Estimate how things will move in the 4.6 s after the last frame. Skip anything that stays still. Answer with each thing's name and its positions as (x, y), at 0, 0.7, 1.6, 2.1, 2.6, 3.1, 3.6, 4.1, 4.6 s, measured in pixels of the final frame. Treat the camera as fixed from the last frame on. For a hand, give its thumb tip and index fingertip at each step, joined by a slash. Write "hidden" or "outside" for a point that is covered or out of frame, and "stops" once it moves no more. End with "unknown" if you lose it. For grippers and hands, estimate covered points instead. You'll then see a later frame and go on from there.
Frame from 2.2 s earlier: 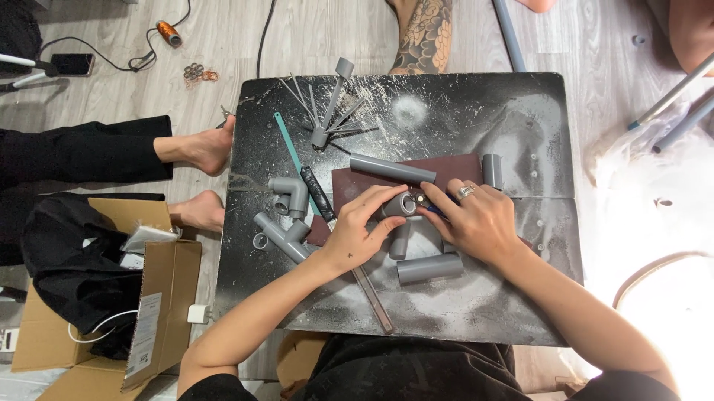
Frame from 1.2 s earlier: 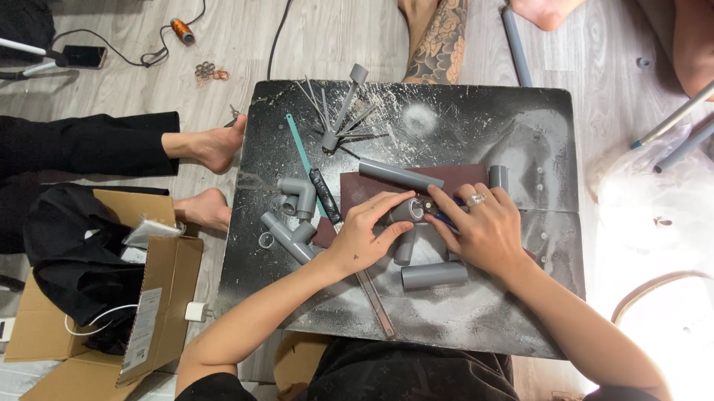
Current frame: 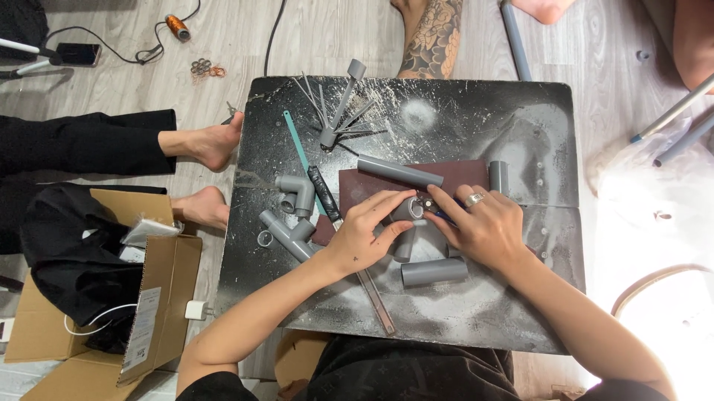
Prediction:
short gray PVC pipe fitting with inner ring: (407, 211) (410, 212) (404, 206) (376, 197) (385, 198) (385, 199) (381, 208) (382, 209) (406, 199)
blue-handled cutting pliers: (445, 209) (448, 210) (446, 209) (437, 200) (443, 188) (440, 200) (440, 209) (445, 208) (458, 203)
left hand: (410, 219)/(416, 189) (413, 221)/(418, 189) (410, 214)/(412, 181) (379, 215)/(393, 195) (383, 211)/(390, 189) (383, 215)/(386, 189) (390, 220)/(383, 195) (392, 223)/(383, 193) (416, 210)/(409, 181)
right hand: (432, 211)/(432, 187) (430, 210)/(432, 184) (435, 210)/(435, 187) (432, 208)/(417, 192) (446, 198)/(424, 184) (439, 199)/(429, 189) (433, 207)/(424, 197) (439, 204)/(430, 194) (449, 196)/(444, 189)

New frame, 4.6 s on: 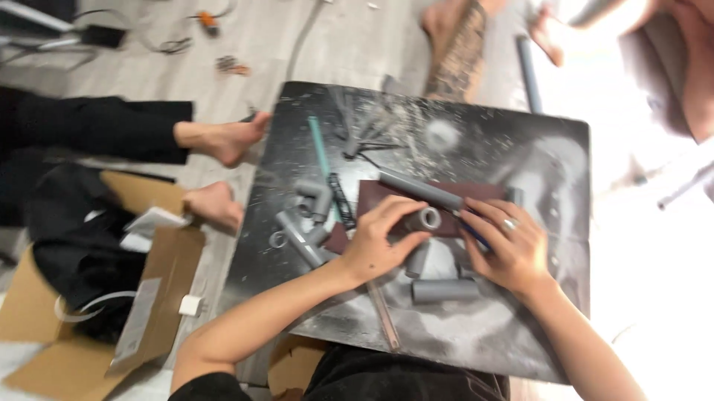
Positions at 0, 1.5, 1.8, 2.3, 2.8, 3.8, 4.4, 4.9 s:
short gray PVC pipe fitting with inner ring: (422, 221) (432, 223) (432, 226) (434, 227) (436, 226) stops
blue-handled cutting pliers: (473, 231) (482, 227) (484, 228) (484, 228) (487, 228) (495, 234) stops
left hand: (430, 232)/(427, 203) (441, 233)/(438, 207) (441, 235)/(436, 209) (442, 236)/(438, 211) (443, 237)/(440, 212) stops
right hand: (465, 222)/(460, 214) (471, 226)/(466, 214) (472, 228)/(468, 220) (474, 227)/(469, 218) (475, 226)/(472, 219) (482, 229)/(478, 220) stops

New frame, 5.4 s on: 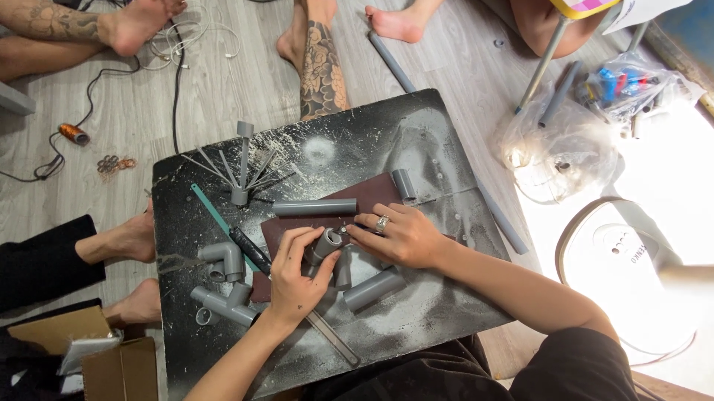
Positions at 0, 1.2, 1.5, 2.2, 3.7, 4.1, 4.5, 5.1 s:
right hand: (355, 234)/(351, 229) (350, 231)/(344, 217) (353, 232)/(347, 217) (361, 229)/(354, 210) (355, 237)/(348, 221) stops

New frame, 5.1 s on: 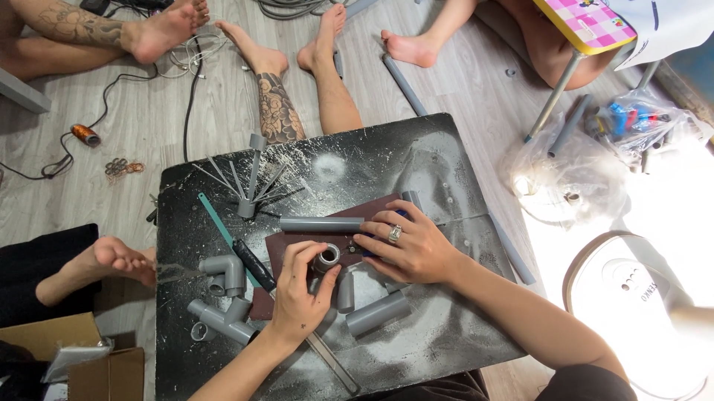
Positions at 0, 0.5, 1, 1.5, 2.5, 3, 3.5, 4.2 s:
short gray PVC pipe fitting with inner ring: (326, 258) (325, 258) (324, 258) (325, 253) (329, 252) stops
left hand: (336, 268)/(324, 243) (335, 269)/(322, 244) (332, 268)/(324, 242) (332, 265)/(325, 240) (337, 263)/(331, 239) (335, 261)/(320, 228) (342, 259)/(335, 230) (339, 258)/(330, 227)

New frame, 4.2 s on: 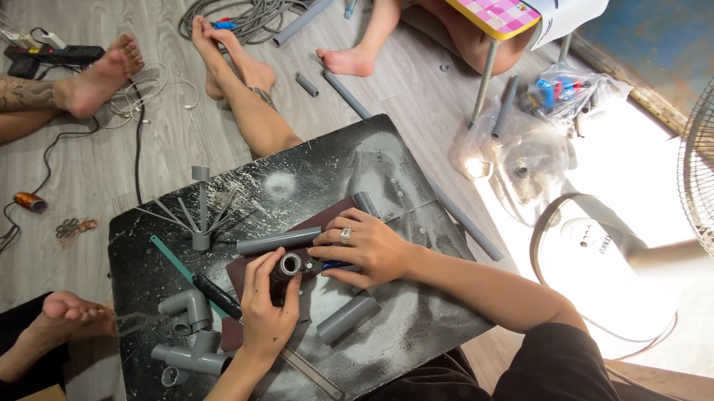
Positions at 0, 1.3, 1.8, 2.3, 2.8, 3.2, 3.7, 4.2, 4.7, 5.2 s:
right hand: (326, 271)/(313, 252) (323, 273)/(310, 253) (321, 270)/(310, 253) (319, 271)/(307, 255) (317, 264)/(309, 247) (312, 263)/(305, 242) (311, 261)/(300, 245) stops

